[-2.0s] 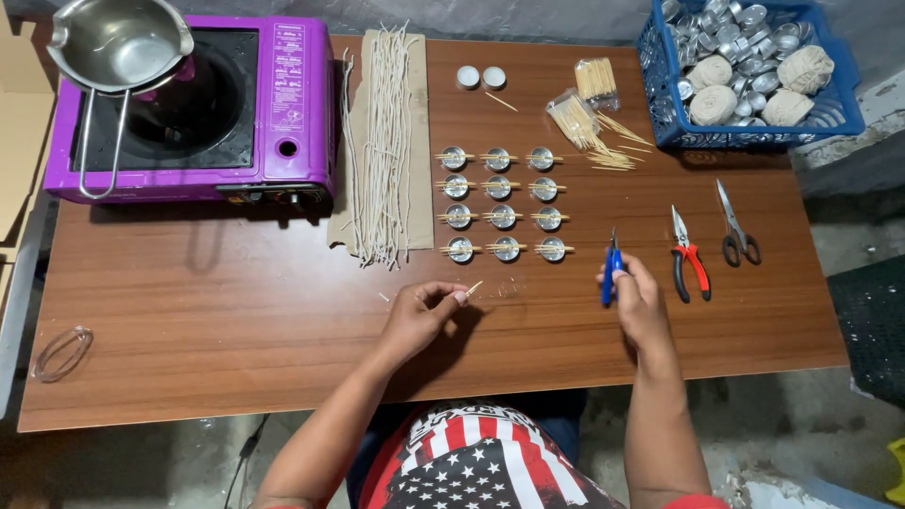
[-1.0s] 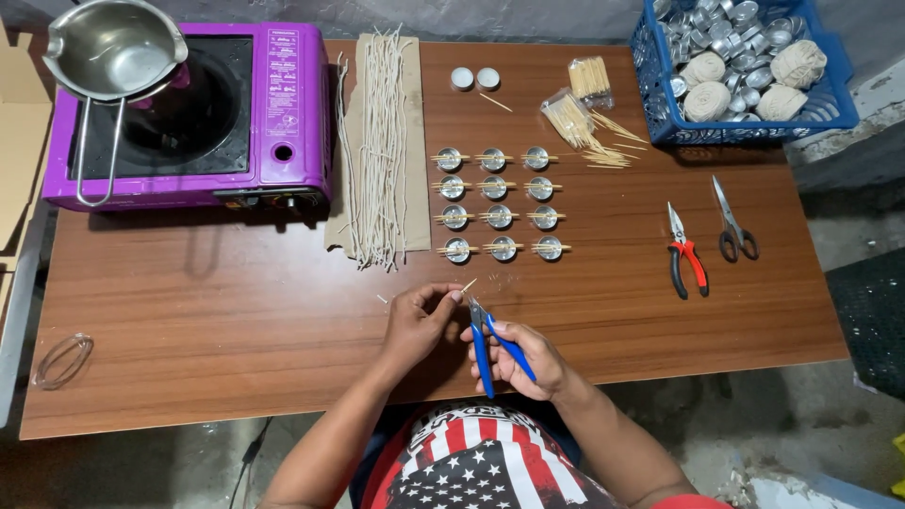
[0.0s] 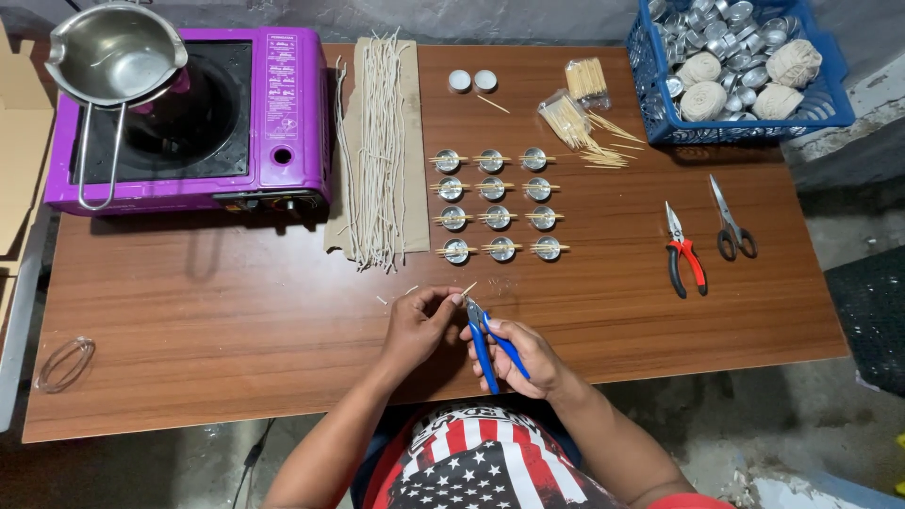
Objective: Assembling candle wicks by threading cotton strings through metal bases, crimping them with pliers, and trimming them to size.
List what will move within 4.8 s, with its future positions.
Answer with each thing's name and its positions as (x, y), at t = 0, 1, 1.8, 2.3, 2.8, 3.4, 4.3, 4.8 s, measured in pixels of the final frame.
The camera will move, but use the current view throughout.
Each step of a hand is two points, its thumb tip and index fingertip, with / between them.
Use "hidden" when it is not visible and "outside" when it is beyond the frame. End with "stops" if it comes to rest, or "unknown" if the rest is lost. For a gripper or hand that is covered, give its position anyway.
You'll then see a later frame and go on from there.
blue-handled cutters: (486, 335) (489, 341) (611, 217) (616, 230) stops
toothpick wick holder: (465, 293) (465, 294) (458, 285) (456, 282) (445, 267) (456, 271) (474, 309) (461, 334)
small loop of thin wire: (501, 287) (500, 303) (500, 303) (500, 303) (496, 302) (550, 284) (641, 255) (641, 255)
left hand: (464, 300)/(468, 294) (459, 299)/(463, 296) (451, 290)/(457, 284) (451, 286)/(455, 284) (446, 269)/(450, 264) (452, 273)/(457, 267) (466, 319)/(471, 302) (464, 326)/(466, 324)
right hand: (489, 323)/(467, 338) (499, 333)/(462, 338) (595, 229)/(630, 206) (564, 249)/(565, 226) (498, 315)/(491, 303) (628, 259)/(642, 242) (487, 309)/(482, 308) (474, 319)/(472, 322)

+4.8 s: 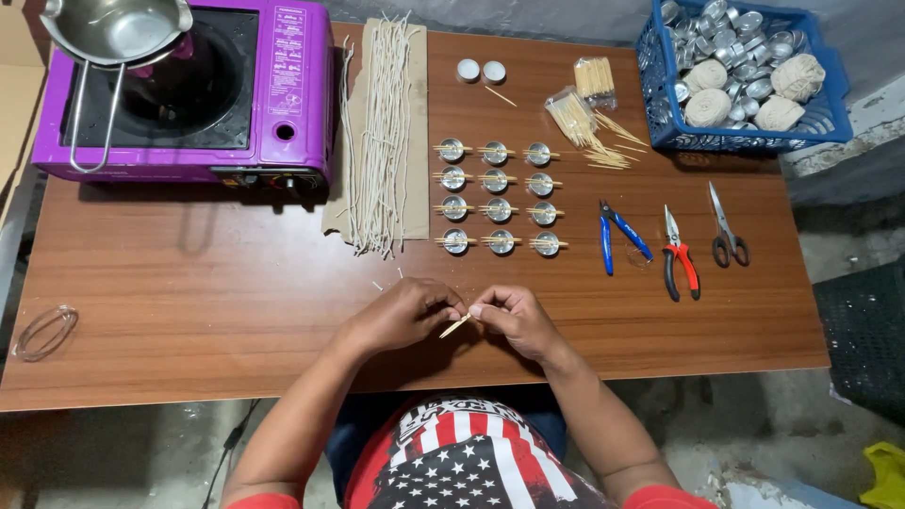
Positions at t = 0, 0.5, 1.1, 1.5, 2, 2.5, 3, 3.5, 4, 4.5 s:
toothpick wick holder: (457, 324) (457, 324) (456, 320) (455, 322) (453, 322) (452, 314) (460, 307) (453, 305) (454, 298) (463, 297)
left hand: (461, 316)/(463, 314) (462, 312)/(458, 313) (460, 308)/(463, 305) (453, 314)/(457, 317) (452, 312)/(459, 311) (458, 319)/(463, 303) (457, 317)/(464, 307) (466, 317)/(467, 302) (475, 302)/(472, 295) (466, 304)/(459, 280)
right hand: (470, 310)/(467, 312) (471, 310)/(468, 312) (472, 306)/(470, 308) (473, 308)/(471, 311) (470, 307)/(469, 310) (472, 301)/(470, 301) (470, 299)/(467, 297) (474, 293)/(470, 293) (476, 292)/(473, 293) (482, 291)/(479, 298)

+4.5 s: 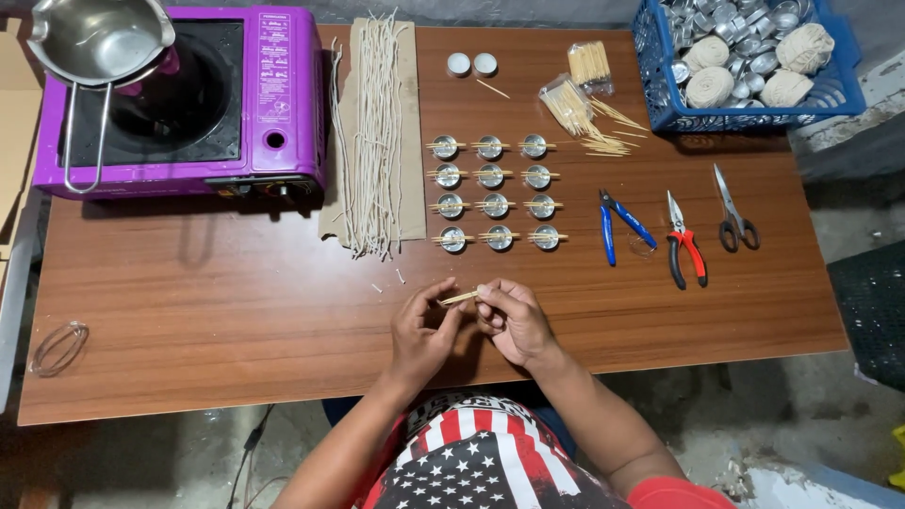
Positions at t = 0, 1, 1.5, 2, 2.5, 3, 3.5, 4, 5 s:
toothpick wick holder: (461, 297) (476, 311) (479, 314) (480, 313) (483, 307) (481, 304) (483, 314) (477, 301) (463, 263)
left hand: (464, 304)/(455, 280) (469, 312)/(466, 316) (470, 316)/(469, 319) (470, 316)/(470, 318) (479, 313)/(478, 311) (477, 308)/(480, 307) (472, 318)/(473, 320) (471, 310)/(475, 311) (450, 266)/(454, 268)
right hand: (480, 289)/(478, 296) (478, 309)/(471, 305) (480, 312)/(471, 312) (481, 310)/(472, 312) (483, 307)/(476, 306) (478, 309)/(475, 300) (478, 315)/(474, 315) (483, 310)/(481, 303) (663, 246)/(698, 237)

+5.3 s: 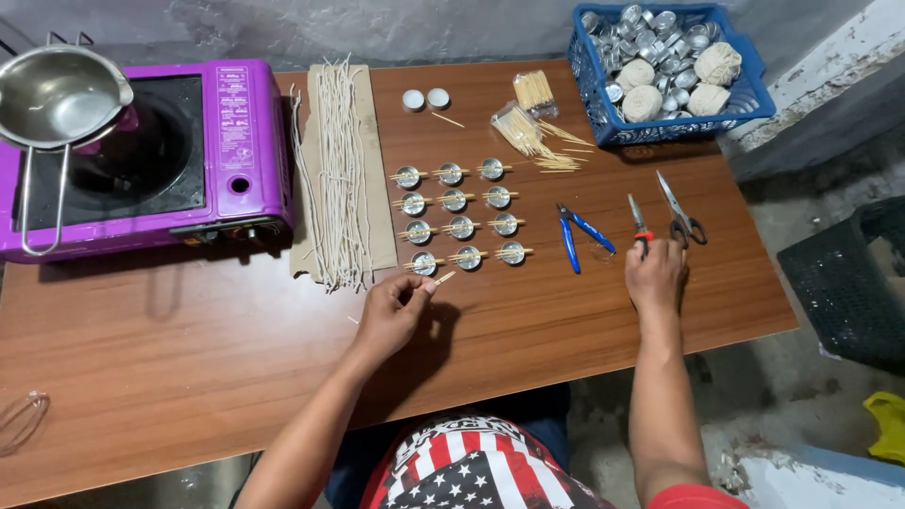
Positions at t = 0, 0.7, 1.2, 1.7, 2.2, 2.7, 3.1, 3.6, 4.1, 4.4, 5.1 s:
red and black needle-nose pliers: (643, 236) (494, 323) (486, 324) (485, 326) (486, 331) (486, 331) (486, 330) (479, 334) (491, 337) (490, 340) (486, 342)
toothpick wick holder: (440, 280) (447, 282) (450, 291) (450, 292) (450, 297) (451, 299) (451, 299) (447, 300) (453, 325) (455, 338) (455, 344)
left hand: (434, 286)/(434, 284) (440, 290)/(442, 285) (441, 298)/(443, 293) (440, 300)/(444, 295) (444, 305)/(446, 303) (445, 307)/(447, 305) (443, 304)/(445, 302) (441, 306)/(441, 305) (446, 330)/(449, 330) (447, 340)/(448, 341) (446, 345)/(449, 344)
right hand: (639, 243)/(648, 253) (493, 358)/(504, 347) (486, 354)/(500, 347) (484, 354)/(499, 346) (491, 354)/(504, 352) (488, 356)/(505, 353) (485, 354)/(504, 351) (480, 361)/(502, 356) (489, 360)/(506, 354) stops

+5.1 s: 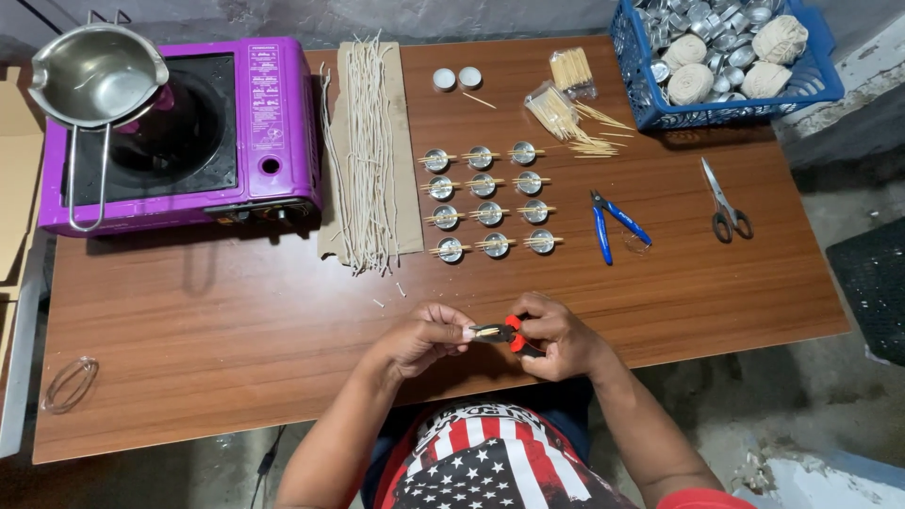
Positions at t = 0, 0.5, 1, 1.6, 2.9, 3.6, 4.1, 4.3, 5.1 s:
red and black needle-nose pliers: (516, 334) (513, 334) (512, 332) (504, 331) (506, 327) (517, 334) (517, 343) (518, 344) (517, 360)
toothpick wick holder: (482, 332) (482, 332) (479, 327) (467, 304) (477, 296) (485, 332) (486, 347) (486, 351) (477, 383)
left hand: (473, 333)/(476, 332) (474, 332)/(475, 330) (469, 327)/(470, 327) (460, 309)/(462, 305) (466, 303)/(467, 300) (474, 334)/(476, 334) (475, 348)/(477, 345) (477, 350)/(477, 349) (469, 378)/(473, 374)
right hand: (515, 351)/(530, 347) (516, 352)/(527, 347) (512, 351)/(524, 347) (502, 366)/(516, 353) (501, 352)/(525, 348) (512, 354)/(529, 347) (519, 353)/(532, 353) (519, 356)/(532, 354) (517, 368)/(535, 362)

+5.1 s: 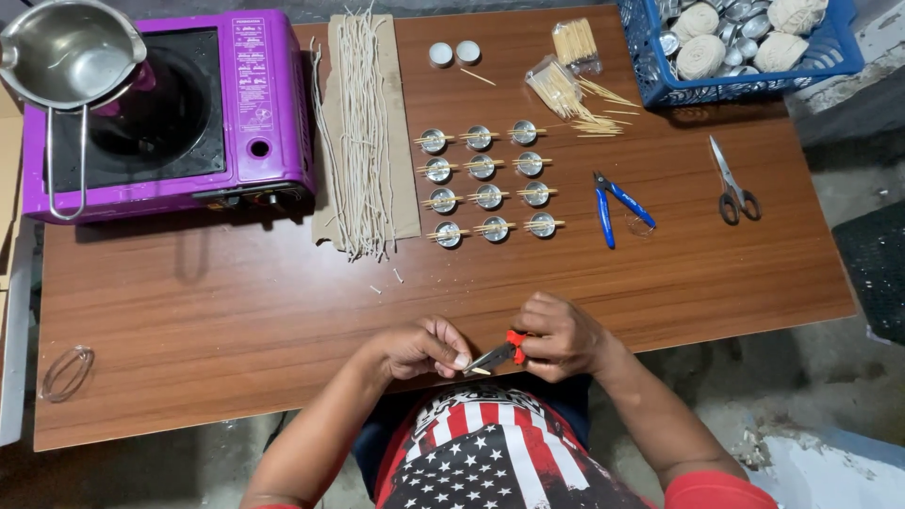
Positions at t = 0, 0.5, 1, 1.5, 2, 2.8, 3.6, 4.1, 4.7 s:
red and black needle-nose pliers: (515, 348) (542, 308) (674, 205) (672, 209) stops
toothpick wick holder: (475, 369) (472, 315) (464, 281) (465, 278) (474, 285) (470, 285) (503, 258) stops
left hand: (467, 364)/(471, 360) (461, 322)/(463, 317) (461, 289)/(462, 285) (460, 286)/(461, 281) (468, 291)/(468, 286) (458, 292)/(459, 274) (360, 280)/(365, 271) (361, 291)/(368, 286) (378, 287)/(377, 287)
right hand: (516, 355)/(534, 349) (542, 323)/(557, 316) (655, 219)/(678, 224) (675, 217)/(686, 223) (487, 284)/(482, 273) (481, 283)/(477, 272) (518, 262)/(514, 259) stops

